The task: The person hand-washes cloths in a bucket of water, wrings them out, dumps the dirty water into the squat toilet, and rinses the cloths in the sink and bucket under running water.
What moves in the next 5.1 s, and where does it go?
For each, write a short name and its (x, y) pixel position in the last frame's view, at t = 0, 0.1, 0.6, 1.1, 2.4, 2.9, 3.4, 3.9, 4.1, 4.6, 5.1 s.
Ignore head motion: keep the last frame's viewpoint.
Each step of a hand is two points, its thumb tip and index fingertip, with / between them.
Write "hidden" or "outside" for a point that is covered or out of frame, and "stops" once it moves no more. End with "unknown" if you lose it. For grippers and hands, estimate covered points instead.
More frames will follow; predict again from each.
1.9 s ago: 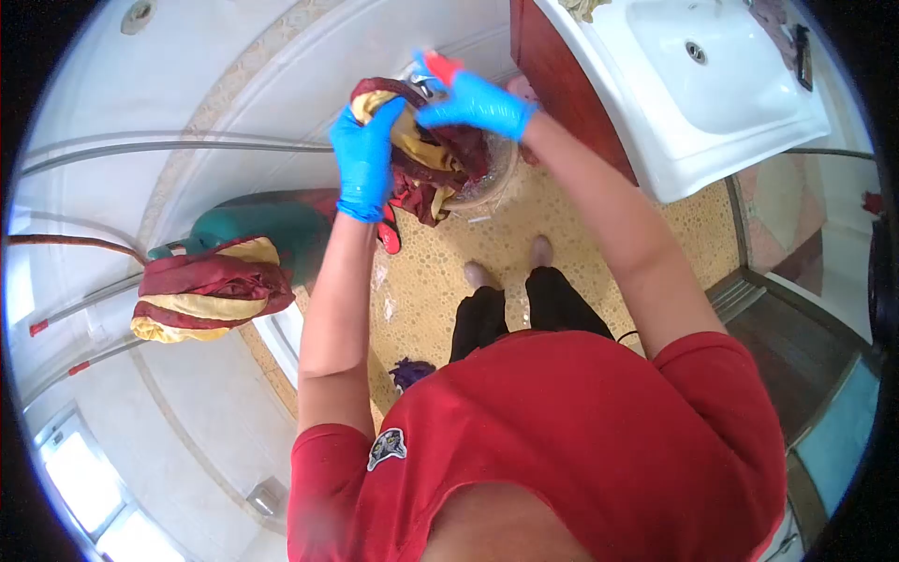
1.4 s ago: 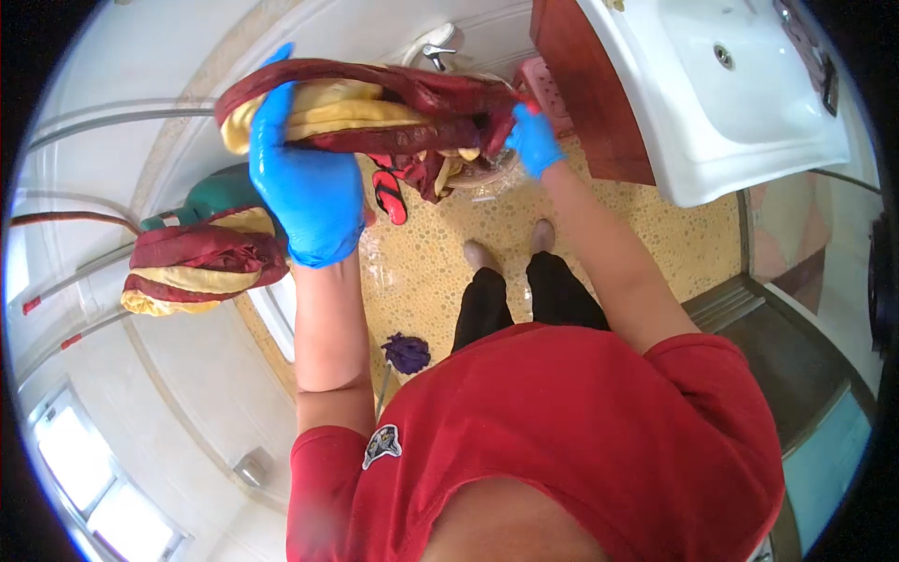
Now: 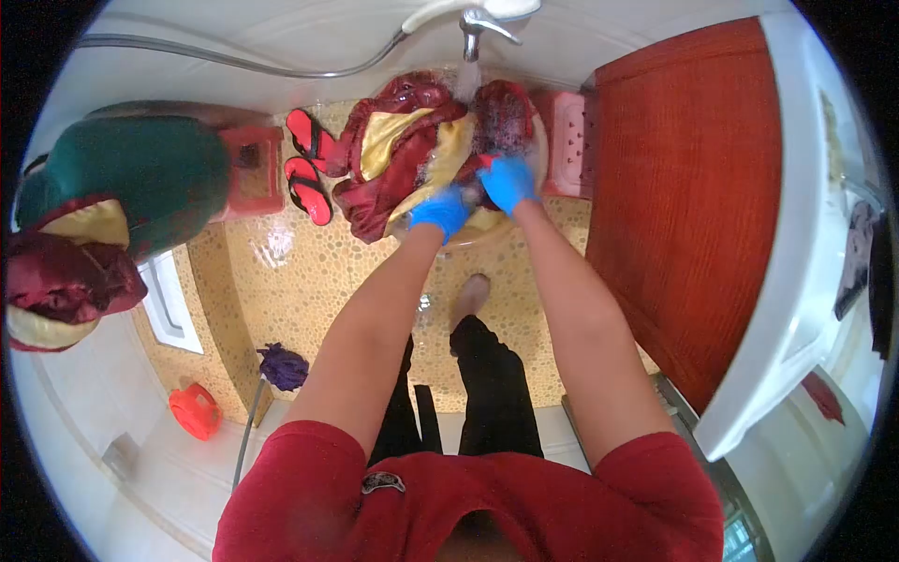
maroon and yellow cloth: (492, 148) (488, 156) hidden hidden (476, 164) hidden (837, 449) hidden hidden hidden hidden

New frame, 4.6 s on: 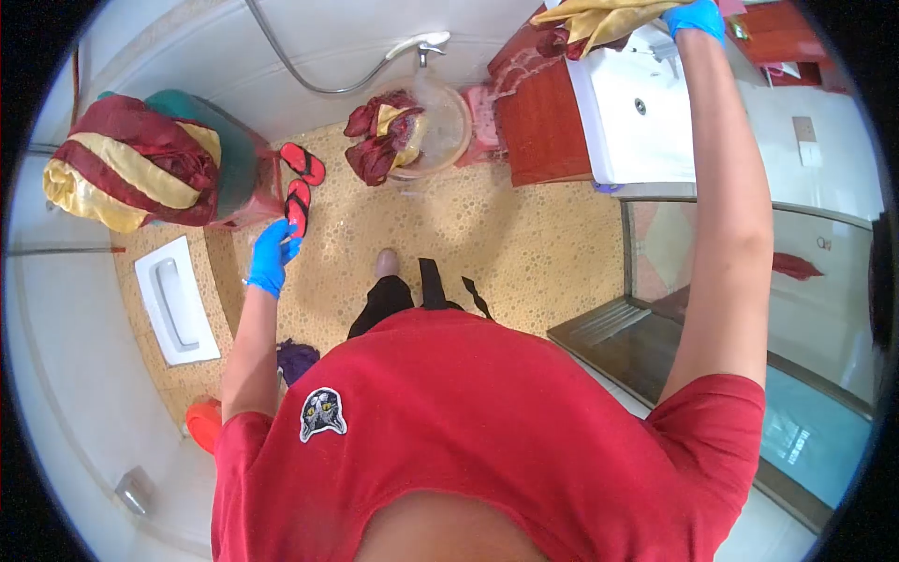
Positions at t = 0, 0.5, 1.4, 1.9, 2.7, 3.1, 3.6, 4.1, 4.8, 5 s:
maroon and yellow cloth: (597, 21) (583, 35) (436, 124) (439, 127) (551, 97) (568, 167) (566, 178) (460, 128) (415, 147) (414, 147)
left hand: (282, 223)/(288, 219) (300, 247)/(306, 243) (329, 368)/(330, 370) (366, 196)/(377, 207) (551, 55)/(558, 70) (569, 126)/(574, 133) (558, 142)/(562, 142) (440, 123)/(447, 128) (401, 155)/(405, 128) (402, 156)/(404, 131)
right hand: outside outside (424, 145)/(424, 135) (449, 126)/(449, 114) (558, 124)/(569, 117) (570, 212)/(586, 204) (578, 236)/(593, 226) (483, 137)/(487, 118) (417, 141)/(419, 127) (420, 137)/(422, 128)

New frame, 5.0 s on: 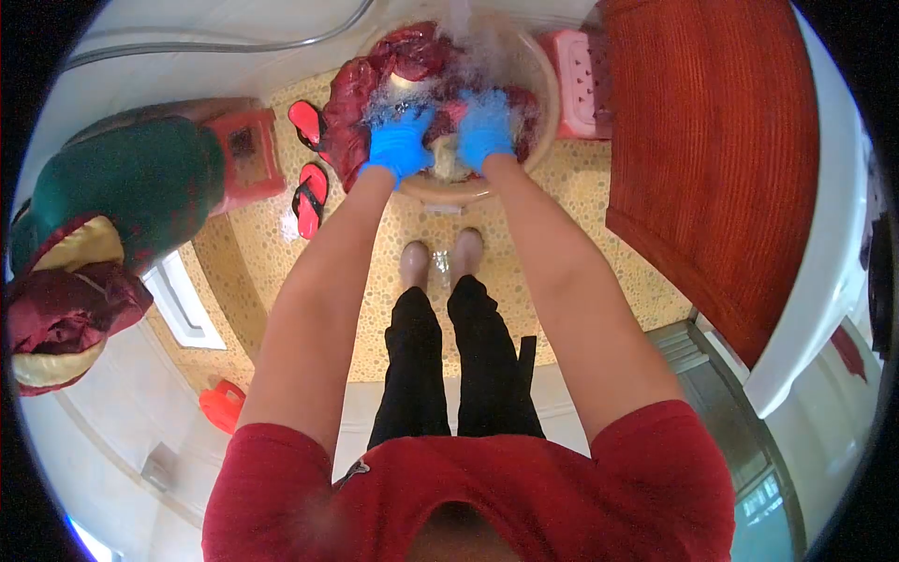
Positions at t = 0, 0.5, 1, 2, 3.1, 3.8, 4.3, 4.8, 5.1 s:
maroon and yellow cloth: (449, 138) (443, 189) (458, 120) (474, 138) (356, 442) outside outside (818, 391) (834, 341)
left hand: (426, 156)/(431, 110) (448, 149)/(445, 115) (432, 132)/(448, 116) (463, 151)/(446, 110) (188, 272)/(293, 121) unknown
right hand: (461, 119)/(465, 102) (443, 262)/(454, 184) (505, 80)/(510, 83) (499, 119)/(496, 102) unknown

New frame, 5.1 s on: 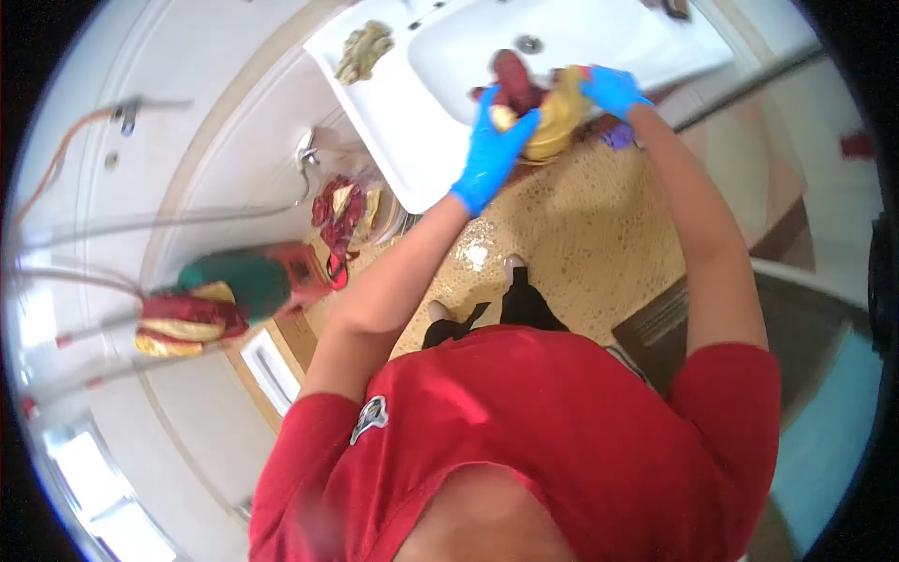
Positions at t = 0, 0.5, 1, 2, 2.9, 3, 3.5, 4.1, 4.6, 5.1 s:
maroon and yellow cloth: (534, 110) (544, 76) outside (433, 122) (445, 116) (445, 114) (442, 117) (437, 120) (442, 115) (456, 86)
left hand: (540, 117)/(509, 85) (473, 140)/(445, 123) (341, 240)/(340, 226) (404, 148)/(372, 123) (396, 158)/(356, 149) (396, 157)/(355, 148) (392, 160)/(353, 149) (393, 157)/(353, 148) (398, 156)/(351, 149) (387, 107)/(358, 99)
right hand: (579, 87)/(586, 80) (614, 1)/outside outside (439, 91)/(431, 91) outside outside (468, 29)/(461, 25) (410, 46)/(408, 47) (500, 9)/(487, 12) (576, 12)/(559, 10)

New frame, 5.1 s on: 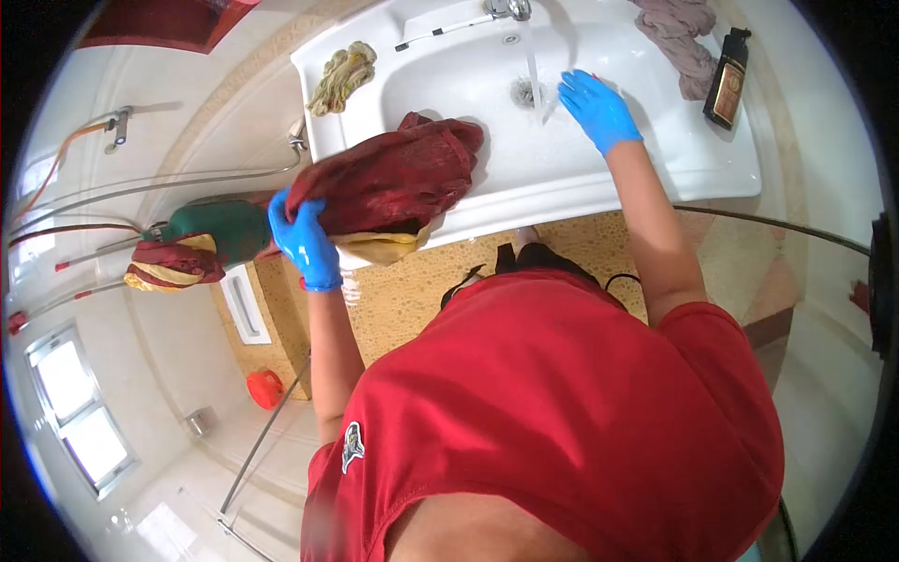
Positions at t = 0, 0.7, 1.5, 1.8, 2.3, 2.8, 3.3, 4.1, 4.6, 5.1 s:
maroon and yellow cloth: (386, 183) (529, 95) (526, 106) (448, 138) (434, 149) (482, 71) (437, 137) stops
left hand: (315, 203)/(293, 188) (455, 127)/(456, 101) (390, 227)/(388, 216) (419, 212)/(354, 183) (408, 209)/(377, 190) (469, 84)/(437, 57) (316, 239)/(308, 225) (303, 320)/(306, 315) (329, 288)/(329, 287) (301, 210)/(292, 200)
right hand: (579, 87)/(564, 76) (638, 115)/(632, 108) (463, 139)/(457, 127) (396, 196)/(385, 166) (593, 106)/(588, 95) (616, 108)/(609, 96) (351, 176)/(353, 158) (330, 214)/(331, 200) (314, 231)/(314, 226) (319, 168)/(321, 165)

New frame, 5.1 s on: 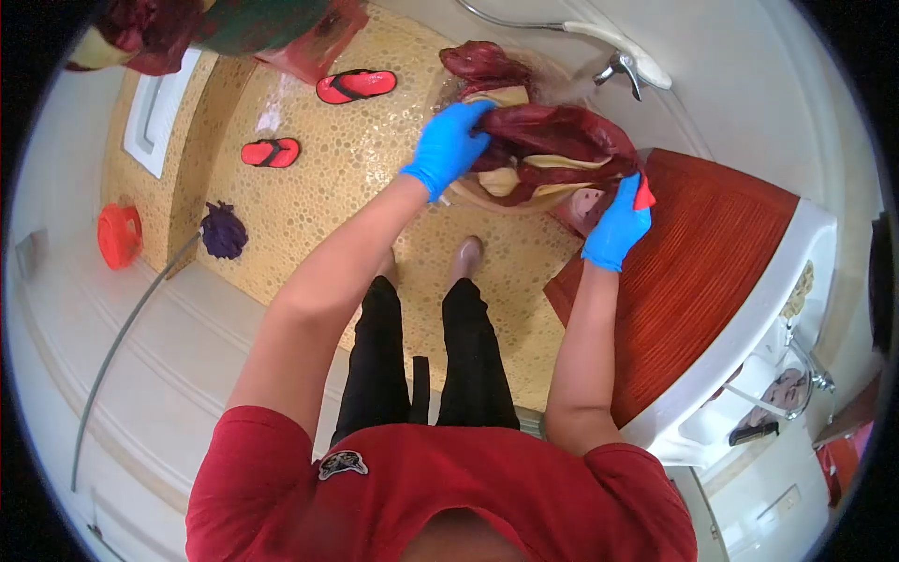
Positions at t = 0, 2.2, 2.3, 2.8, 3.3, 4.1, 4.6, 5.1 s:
maroon and yellow cloth: (534, 140) hidden (591, 91) (501, 101) (495, 109) (481, 91) (494, 107) (479, 121)

